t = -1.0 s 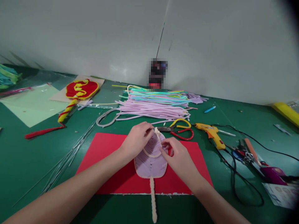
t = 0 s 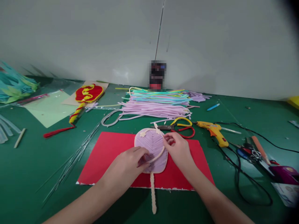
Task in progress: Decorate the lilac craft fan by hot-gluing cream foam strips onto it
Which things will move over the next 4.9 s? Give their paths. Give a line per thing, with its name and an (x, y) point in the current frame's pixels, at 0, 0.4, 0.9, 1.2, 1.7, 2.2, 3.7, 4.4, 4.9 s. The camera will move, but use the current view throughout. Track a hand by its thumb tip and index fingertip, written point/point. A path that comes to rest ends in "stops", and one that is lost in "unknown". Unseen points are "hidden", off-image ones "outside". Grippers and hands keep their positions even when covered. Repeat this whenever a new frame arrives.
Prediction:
cream fuzzy strip with knotted end: (159, 155) (159, 149) (165, 155) (163, 164) (160, 161) (158, 159) (154, 173) (144, 182) (142, 184)
lilac craft fan: (151, 151) (151, 151) (151, 151) (151, 151) (151, 151) (151, 151) (149, 160) (145, 165) (144, 165)
left hand: (146, 160)/(150, 158) (138, 146)/(144, 146) (143, 159)/(154, 148) (146, 156)/(152, 149) (142, 154)/(148, 148) (141, 153)/(147, 147) (136, 141)/(142, 135) (132, 145)/(136, 141) (130, 146)/(134, 141)
right hand: (165, 140)/(164, 138) (167, 140)/(168, 141) (171, 150)/(174, 156) (170, 156)/(174, 162) (164, 156)/(169, 161) (162, 154)/(166, 158) (162, 166)/(165, 169) (150, 178)/(154, 180) (150, 181)/(154, 180)

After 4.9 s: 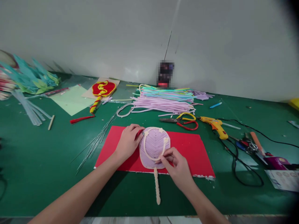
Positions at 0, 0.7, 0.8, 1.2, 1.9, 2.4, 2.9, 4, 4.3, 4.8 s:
cream fuzzy strip with knotted end: (155, 159) (155, 157) (155, 157) (155, 158) (155, 157) (155, 157) (155, 157) (156, 154) (154, 149) (155, 147)
left hand: (142, 133)/(145, 129) (146, 145)/(154, 130) (146, 145)/(154, 130) (147, 143)/(153, 130) (144, 136)/(153, 131) (146, 137)/(154, 130) (144, 136)/(154, 131) (146, 144)/(154, 130) stops
right hand: (161, 157)/(164, 157) (160, 153)/(164, 156) (160, 153)/(164, 156) (161, 156)/(164, 157) (160, 153)/(164, 156) (160, 153)/(164, 157) (160, 153)/(164, 157) (163, 150)/(167, 153) (163, 142)/(163, 142) (162, 138)/(159, 137)

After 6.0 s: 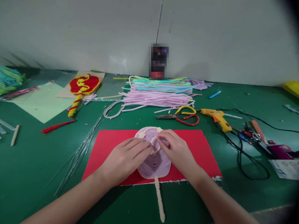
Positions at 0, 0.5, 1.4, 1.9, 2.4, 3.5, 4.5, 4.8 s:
left hand: (146, 154)/(153, 150) (148, 157)/(152, 153) (147, 165)/(153, 158) (146, 171)/(155, 163) (143, 174)/(155, 160) (146, 160)/(153, 157) (152, 161)/(156, 159) (152, 160)/(155, 160)
right hand: (159, 140)/(157, 139) (160, 143)/(158, 139) (163, 147)/(157, 150) (163, 148)/(157, 150) (162, 148)/(156, 147) (163, 156)/(159, 148) (165, 158)/(155, 149) (165, 157)/(156, 148)

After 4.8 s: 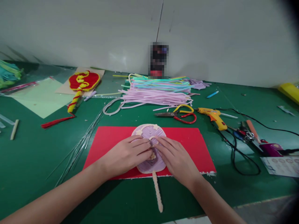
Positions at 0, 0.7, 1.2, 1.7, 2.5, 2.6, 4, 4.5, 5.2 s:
yellow hot glue gun: (214, 116) (214, 116) (214, 116) (214, 116) (215, 112) (224, 109) (187, 152) stops
left hand: (149, 155)/(152, 155) (148, 155)/(151, 154) (146, 155)/(151, 145) (141, 162)/(154, 157) (143, 159)/(154, 157) (144, 160)/(154, 157) (147, 156)/(152, 158) (151, 158)/(155, 156) (151, 158)/(153, 156)
right hand: (162, 153)/(153, 144) (163, 165)/(153, 158) (164, 165)/(151, 157) (165, 164)/(154, 157) (217, 113)/(218, 118) (224, 113)/(224, 116) (185, 165)/(193, 155) (184, 166)/(192, 156) (184, 165)/(189, 156)

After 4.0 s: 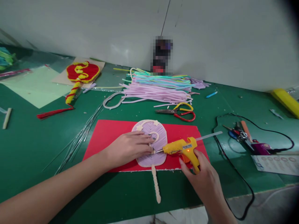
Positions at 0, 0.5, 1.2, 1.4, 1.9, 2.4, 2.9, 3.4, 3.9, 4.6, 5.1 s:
yellow hot glue gun: (185, 148) (184, 149) (183, 149) (183, 147) (183, 147) (193, 146) (197, 141) stops
left hand: (148, 150)/(151, 152) (151, 152)/(154, 150) (151, 152)/(153, 151) (152, 152)/(153, 151) (152, 151)/(153, 151) (152, 151)/(153, 151) (152, 152)/(153, 151) (150, 152)/(153, 151) (145, 146)/(155, 141) (146, 146)/(154, 144) (145, 147)/(152, 146)
right hand: (183, 160)/(191, 151) (182, 161)/(189, 152) (182, 160)/(187, 151) (182, 159)/(186, 150) (184, 161)/(185, 151) (187, 158)/(197, 148) (172, 169)/(167, 163) (160, 165)/(154, 159) (161, 163)/(154, 158) (171, 159)/(165, 150) (190, 145)/(202, 143)

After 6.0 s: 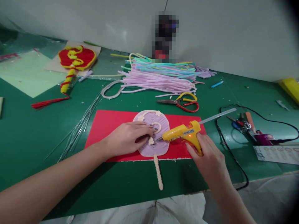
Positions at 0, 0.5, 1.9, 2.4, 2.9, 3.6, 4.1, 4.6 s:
yellow hot glue gun: (187, 134) (186, 133) (188, 135) (188, 135) (187, 135) (193, 132) (209, 123) (209, 124)
right hand: (189, 143)/(190, 134) (189, 143)/(189, 133) (192, 145)/(193, 136) (184, 145)/(193, 136) (191, 146)/(191, 135) (195, 141)/(196, 135) (204, 128)/(214, 122) (157, 145)/(152, 142)

